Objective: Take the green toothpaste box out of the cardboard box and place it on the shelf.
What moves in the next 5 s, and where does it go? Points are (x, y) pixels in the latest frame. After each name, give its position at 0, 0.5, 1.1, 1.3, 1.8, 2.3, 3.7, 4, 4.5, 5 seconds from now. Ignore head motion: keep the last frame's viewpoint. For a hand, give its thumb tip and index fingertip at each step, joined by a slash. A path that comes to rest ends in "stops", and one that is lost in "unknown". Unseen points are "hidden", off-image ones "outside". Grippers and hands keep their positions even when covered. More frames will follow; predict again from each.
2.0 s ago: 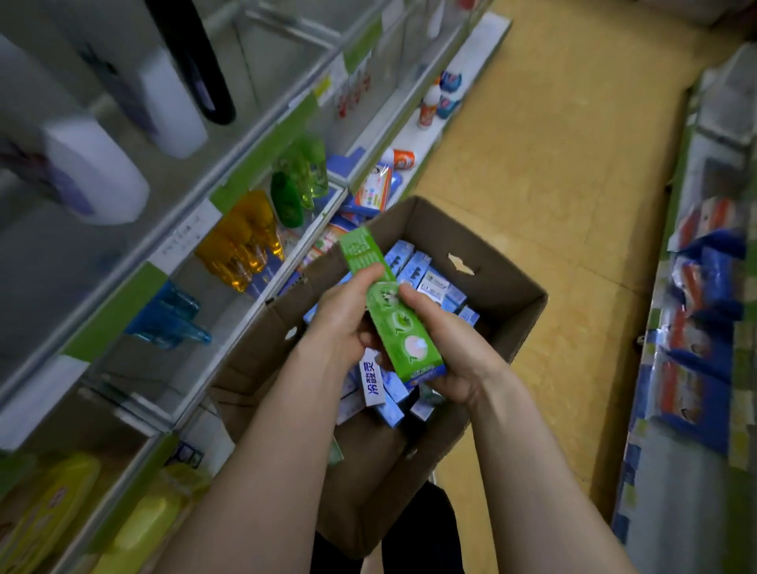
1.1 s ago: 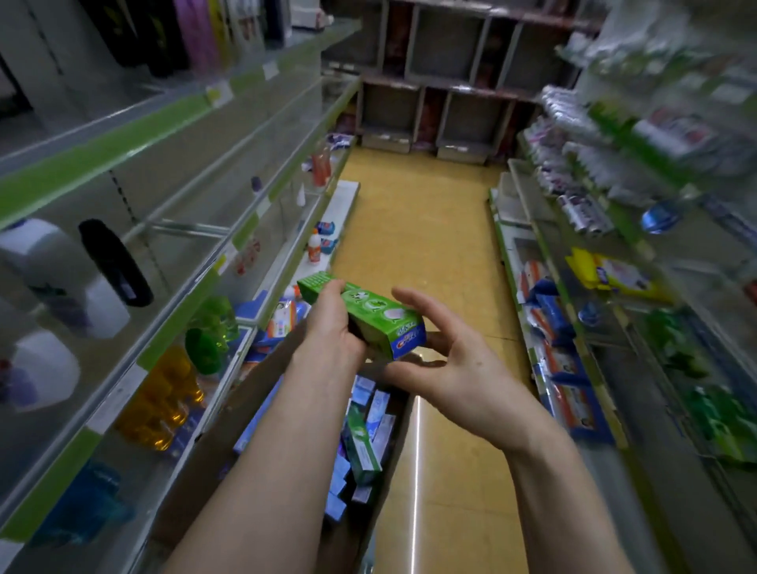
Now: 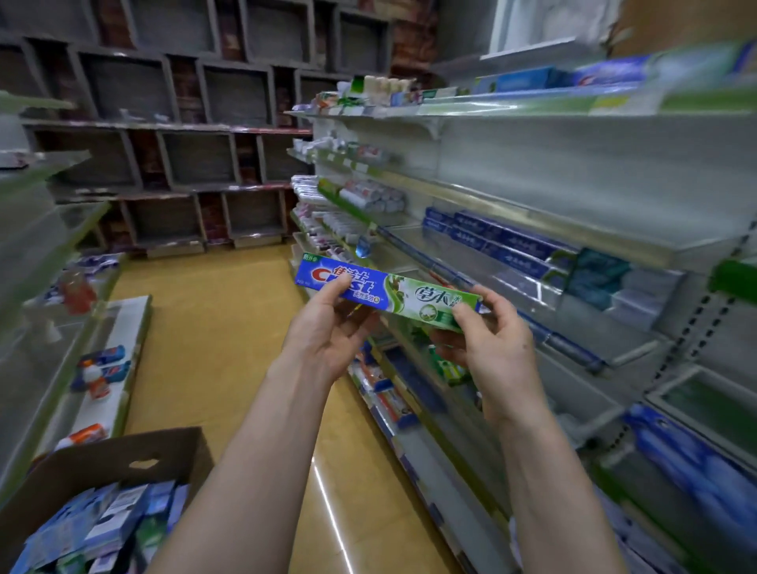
green and blue Crest toothpaste box: (388, 291) (570, 246) (733, 239) outside outside outside outside outside outside hidden
left hand: (358, 279)/(359, 284) (506, 243)/(497, 232) (666, 234)/(658, 230) (725, 243)/(716, 236) outside outside outside outside outside (403, 344)/(402, 334)
right hand: (457, 300)/(467, 280) (628, 260)/(650, 236) outside outside outside outside outside outside outside (405, 338)/(399, 340)

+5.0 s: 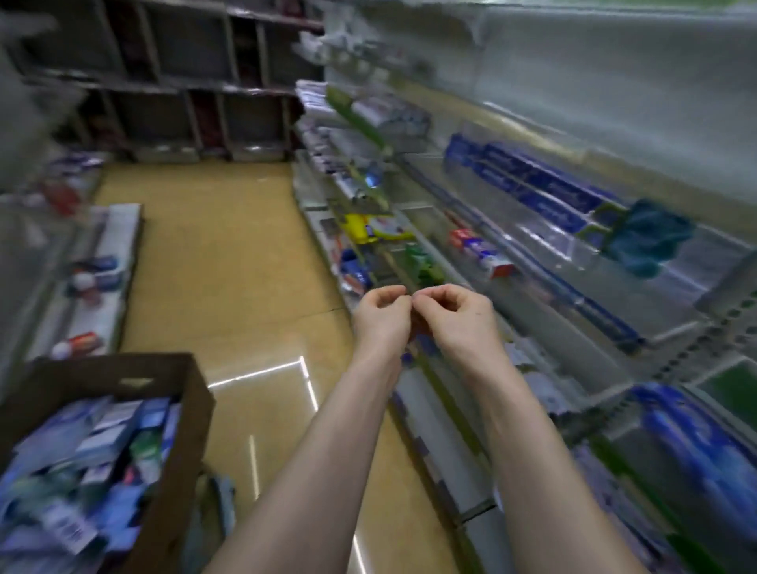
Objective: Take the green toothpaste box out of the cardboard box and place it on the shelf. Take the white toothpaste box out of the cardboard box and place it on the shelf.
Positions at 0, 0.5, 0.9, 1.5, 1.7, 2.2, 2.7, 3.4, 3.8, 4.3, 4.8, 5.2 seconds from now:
white Darlie toothpaste box: (109, 431) (109, 431) (109, 431) (109, 431) (109, 431) (99, 435) (86, 426) (96, 352) (171, 283) (417, 191) (724, 167) outside
left hand: (408, 303)/(408, 292) (135, 353)/(138, 345) (12, 403)/(16, 391) (22, 446)/(21, 442) (35, 451)/(36, 447) (52, 452)/(49, 448) (59, 436)/(59, 442) (42, 344)/(36, 352) (115, 269)/(108, 272) (372, 162)/(368, 165) (674, 127)/(670, 136) outside
right hand: (412, 299)/(406, 302) (134, 338)/(132, 350) (48, 356)/(43, 364) (73, 396)/(74, 401) (82, 423)/(83, 425) (82, 450)/(113, 436) (78, 423)/(88, 427) (119, 336)/(141, 326) (200, 281)/(225, 270) (461, 242)/(501, 161) outside outside

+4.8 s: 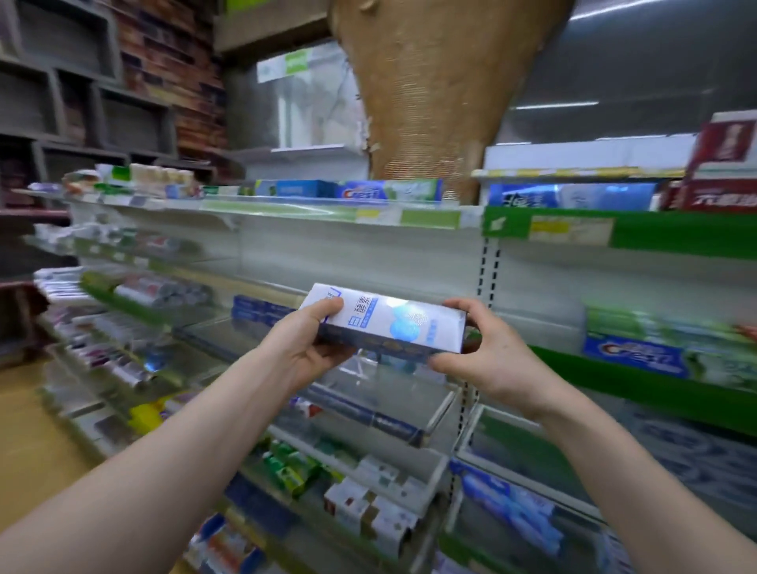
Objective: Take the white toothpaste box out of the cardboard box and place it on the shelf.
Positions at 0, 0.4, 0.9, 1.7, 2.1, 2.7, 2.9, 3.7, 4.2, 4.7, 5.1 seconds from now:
white Darlie toothpaste box: (383, 322) (447, 287) (467, 279) (522, 278) (533, 289) (533, 292) (533, 293) (530, 292) (524, 290) (481, 290) (481, 290)
left hand: (346, 306)/(347, 311) (417, 278)/(413, 282) (444, 262)/(438, 281) (496, 279)/(493, 277) (506, 290)/(502, 291) (503, 293)/(495, 292) (498, 292)/(496, 283) (497, 285)/(496, 283) (493, 289)/(498, 287) (475, 269)/(481, 275) (391, 283)/(389, 281)
right hand: (429, 358)/(436, 303) (488, 317)/(499, 275) (524, 268)/(521, 287) (560, 287)/(571, 276) (565, 298)/(577, 294) (571, 298)/(572, 294) (577, 296)/(571, 290) (556, 290)/(564, 290) (561, 298)/(567, 290) (492, 271)/(492, 280) (394, 291)/(391, 297)

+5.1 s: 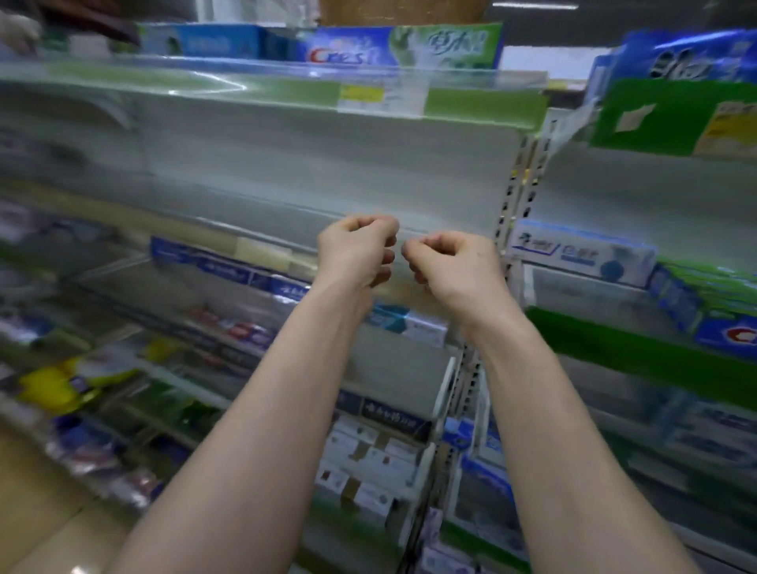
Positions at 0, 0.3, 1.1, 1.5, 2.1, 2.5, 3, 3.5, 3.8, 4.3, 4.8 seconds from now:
left hand: (395, 228)/(394, 226) (265, 318)/(261, 320) unknown
right hand: (402, 244)/(402, 256) (262, 327)/(257, 339) unknown

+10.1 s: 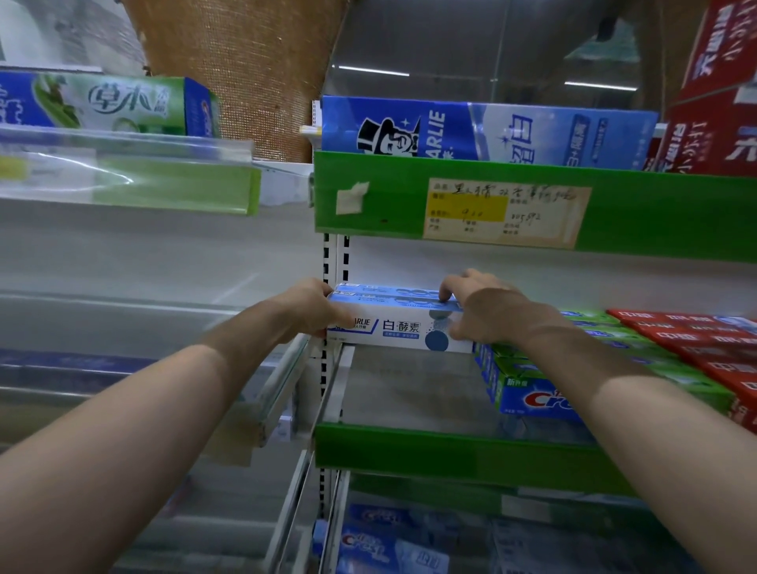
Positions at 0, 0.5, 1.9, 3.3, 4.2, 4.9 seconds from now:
white Darlie toothpaste box: (400, 322) (407, 326) (344, 382) hidden hidden hidden
left hand: (353, 323)/(343, 306) (373, 315)/(368, 286) (157, 386)/(149, 373) unknown
right hand: (447, 323)/(438, 296) (434, 307)/(429, 300) (137, 429)/(108, 435) unknown

